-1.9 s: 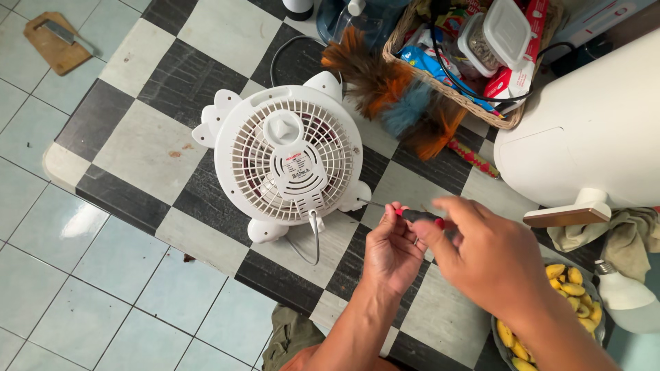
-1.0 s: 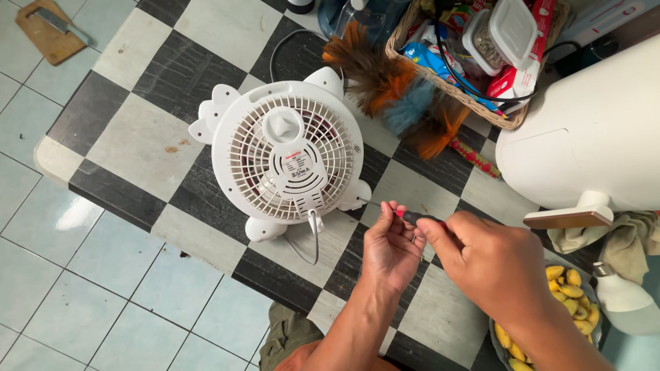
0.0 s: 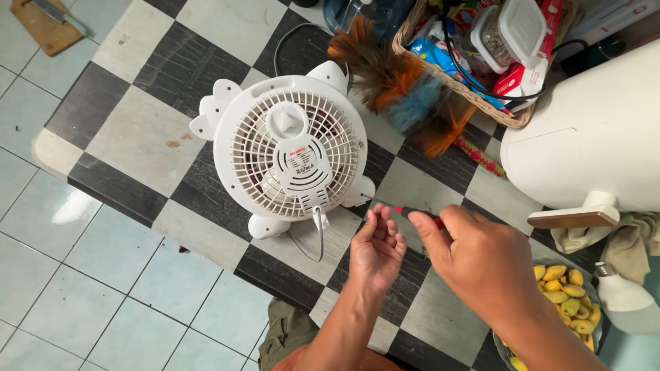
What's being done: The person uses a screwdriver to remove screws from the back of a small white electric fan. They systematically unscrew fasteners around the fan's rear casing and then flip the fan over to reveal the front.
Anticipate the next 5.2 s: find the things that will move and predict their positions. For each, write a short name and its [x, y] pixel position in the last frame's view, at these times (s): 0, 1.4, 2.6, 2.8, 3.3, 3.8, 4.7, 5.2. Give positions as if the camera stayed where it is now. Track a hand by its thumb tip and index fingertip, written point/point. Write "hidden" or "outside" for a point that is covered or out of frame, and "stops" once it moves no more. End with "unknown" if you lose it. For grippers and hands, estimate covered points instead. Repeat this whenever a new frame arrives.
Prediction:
black and red screwdriver: [410, 213] [396, 212] [395, 213] [397, 211] [428, 215] [565, 289] [544, 312] [543, 328]
left hand: [369, 211]/[378, 210] [357, 204]/[349, 201] [357, 200]/[350, 200] [356, 200]/[351, 200] [352, 201]/[346, 198] [402, 237]/[402, 232] [405, 243]/[413, 235] [415, 251]/[418, 239]
right hand: [417, 224]/[443, 225] [391, 229]/[406, 205] [408, 230]/[399, 206] [404, 224]/[409, 203] [430, 215]/[452, 216] [601, 298]/[598, 297] [567, 325]/[563, 312] [562, 339]/[557, 326]

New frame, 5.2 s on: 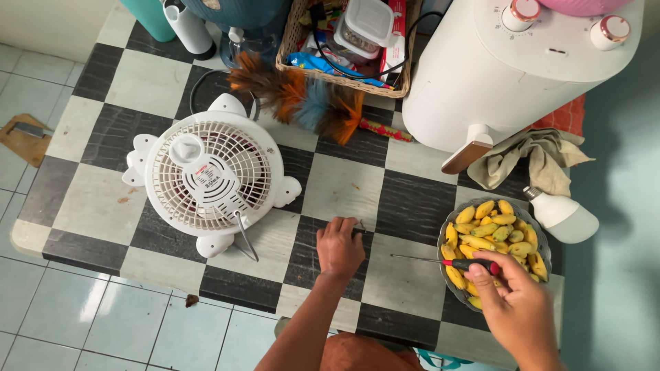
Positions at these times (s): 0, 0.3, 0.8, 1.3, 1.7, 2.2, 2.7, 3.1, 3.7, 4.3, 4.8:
black and red screwdriver: [460, 264] [454, 263] [444, 239] [397, 209] [384, 205] [390, 213] [380, 236] [366, 218] [355, 186] [330, 165] [285, 140]
small metal screw: hidden hidden hidden [293, 203] [284, 195] [282, 201] [285, 183] [295, 167] [284, 163] [273, 163] [275, 160]
left hand: [357, 235]/[356, 222] [356, 232]/[364, 231] [336, 225]/[337, 221] [285, 203]/[289, 197] [276, 195]/[276, 189] [277, 198]/[275, 191] [279, 184]/[282, 176] [292, 167]/[295, 164] [285, 166]/[287, 164] [276, 166]/[279, 163] [284, 171]/[281, 167]
right hand: [473, 268]/[472, 259] [468, 270]/[468, 259] [467, 243]/[463, 232] [427, 208]/[426, 199] [412, 204]/[413, 197] [414, 207]/[415, 211] [386, 249]/[399, 239] [367, 230]/[385, 220] [358, 199]/[371, 182] [334, 177]/[347, 158] [297, 154]/[293, 127]

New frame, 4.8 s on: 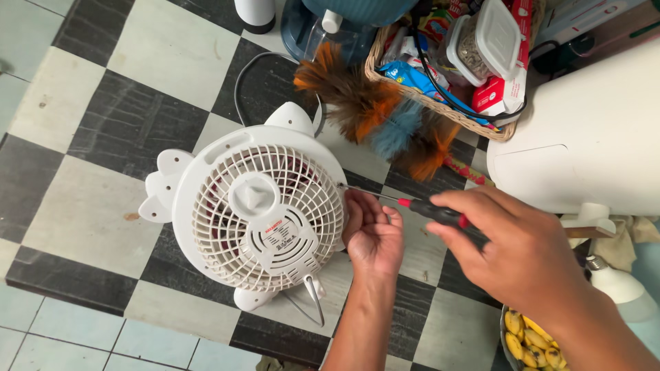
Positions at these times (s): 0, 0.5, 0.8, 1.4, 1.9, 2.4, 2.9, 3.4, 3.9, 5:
small white electric fan: [260, 210] [261, 209] [265, 207] [281, 225] [304, 265] [292, 264] [269, 251] [254, 261] [264, 251] [263, 243]
black and red screwdriver: [421, 207] [392, 180] [392, 183] [407, 245] [412, 286] [408, 296] [389, 313] [378, 285] [378, 275] [369, 276]
left hand: [352, 202]/[347, 195] [352, 239]/[349, 244] [339, 232]/[336, 238] [314, 264]/[318, 269] [323, 304]/[315, 301] [351, 290]/[358, 251] [318, 290]/[326, 245] [369, 276]/[370, 262] [358, 261]/[354, 259] [353, 254]/[352, 249]
right hand: [433, 228]/[442, 198] [397, 190]/[409, 161] [390, 194]/[407, 169] [392, 257]/[425, 246] [412, 304]/[426, 284] [401, 309]/[405, 286] [384, 323]/[392, 298] [367, 335]/[374, 299] [367, 323]/[389, 293] [381, 338]/[376, 315]

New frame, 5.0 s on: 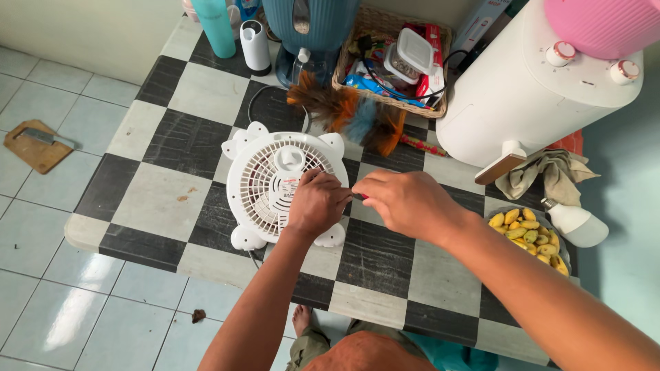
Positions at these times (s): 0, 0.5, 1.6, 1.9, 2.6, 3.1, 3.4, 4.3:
left hand: [348, 198]/[348, 196] [346, 198]/[350, 190] [338, 212]/[333, 167] stops
right hand: [364, 207]/[359, 193] [370, 203]/[357, 191] [373, 199]/[380, 188] [366, 195]/[375, 178] [369, 198]/[375, 183] [367, 194]/[374, 184] [362, 198]/[371, 188] [382, 199]/[376, 188]

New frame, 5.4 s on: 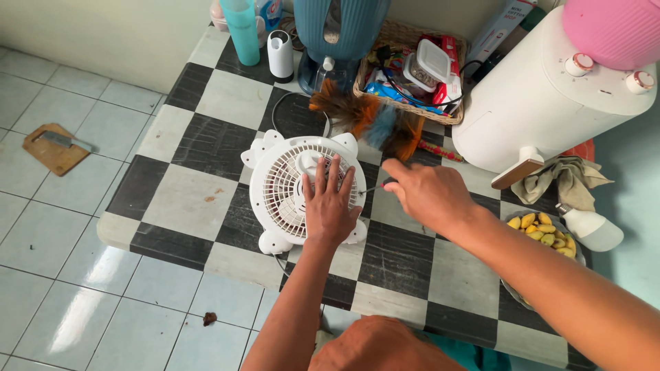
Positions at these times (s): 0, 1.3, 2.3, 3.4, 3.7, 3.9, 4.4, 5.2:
black and red screwdriver: [387, 184] [389, 185] [388, 188] [400, 186] [442, 178] [483, 186] [507, 224] [519, 240]
right hand: [387, 189]/[396, 177] [388, 191]/[400, 180] [389, 196]/[403, 188] [388, 189]/[415, 191] [446, 181]/[464, 177] [496, 191]/[503, 178] [517, 230]/[517, 219] [528, 244]/[528, 237]

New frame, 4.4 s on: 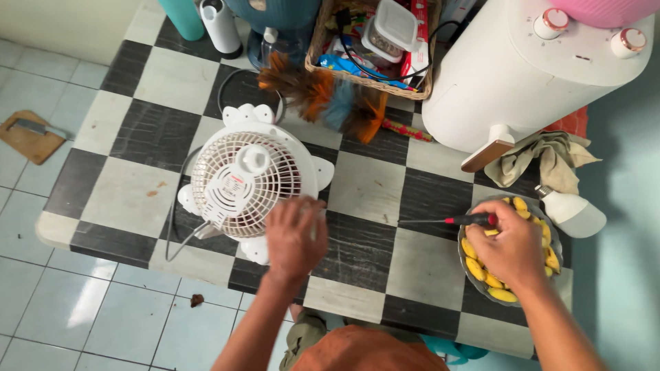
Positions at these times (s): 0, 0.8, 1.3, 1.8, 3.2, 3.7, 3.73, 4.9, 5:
black and red screwdriver: [462, 220] [478, 235] [460, 228] [417, 218] [409, 212] [397, 211] [396, 210] [380, 204] [378, 206]
small metal screw: [386, 217] hidden hidden [332, 206] [331, 196] [330, 181] stops
left hand: [318, 217]/[319, 206] [379, 224]/[376, 228] [353, 234]/[348, 225] [325, 204]/[327, 203] [325, 195]/[328, 194] [323, 180]/[329, 178] stops
right hand: [472, 227]/[474, 214] [487, 240]/[488, 232] [473, 230]/[473, 223] [433, 226]/[435, 214] [422, 221]/[425, 210] [406, 222]/[414, 210] [404, 222]/[413, 209] [387, 220]/[395, 202] [385, 221]/[392, 202]

